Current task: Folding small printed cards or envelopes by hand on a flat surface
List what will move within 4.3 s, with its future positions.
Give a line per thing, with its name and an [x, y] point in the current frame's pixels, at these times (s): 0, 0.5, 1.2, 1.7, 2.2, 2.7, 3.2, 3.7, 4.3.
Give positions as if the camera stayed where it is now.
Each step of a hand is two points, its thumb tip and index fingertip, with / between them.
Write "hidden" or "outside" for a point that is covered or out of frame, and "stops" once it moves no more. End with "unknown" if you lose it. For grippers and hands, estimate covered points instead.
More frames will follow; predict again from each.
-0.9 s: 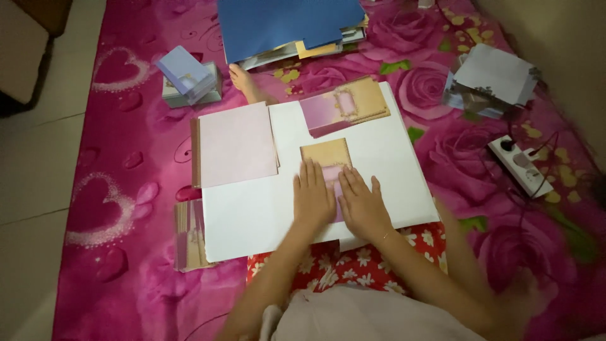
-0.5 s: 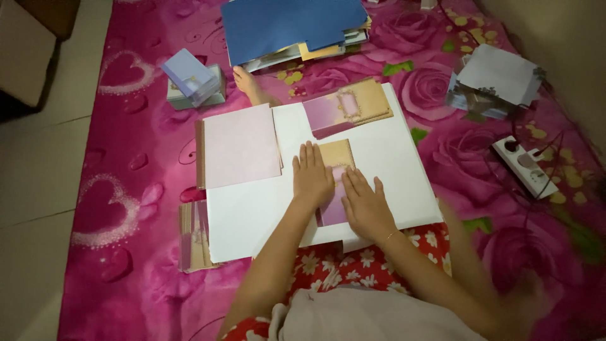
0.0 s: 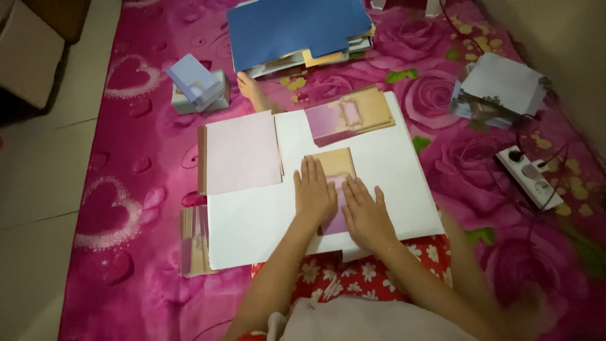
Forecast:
left hand: [332, 183]/[317, 162] [335, 193]/[320, 171] [333, 175]/[319, 155] [331, 180]/[316, 158] [337, 197]/[320, 175] [342, 222]/[329, 196] [343, 219]/[327, 195] [334, 198]/[318, 175] [339, 200]/[326, 177]

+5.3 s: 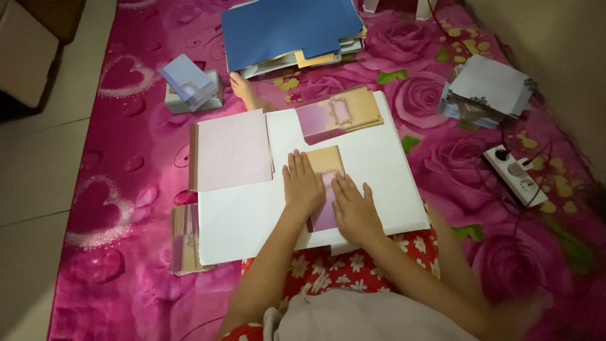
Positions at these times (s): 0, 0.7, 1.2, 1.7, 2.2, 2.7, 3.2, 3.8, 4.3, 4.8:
left hand: [319, 175]/[304, 156] [325, 193]/[309, 173] [321, 176]/[307, 157] [320, 173]/[304, 154] [324, 189]/[308, 168] [327, 205]/[311, 182] [331, 218]/[316, 194] [330, 217]/[316, 194] [326, 213]/[311, 190] [327, 197]/[312, 175]

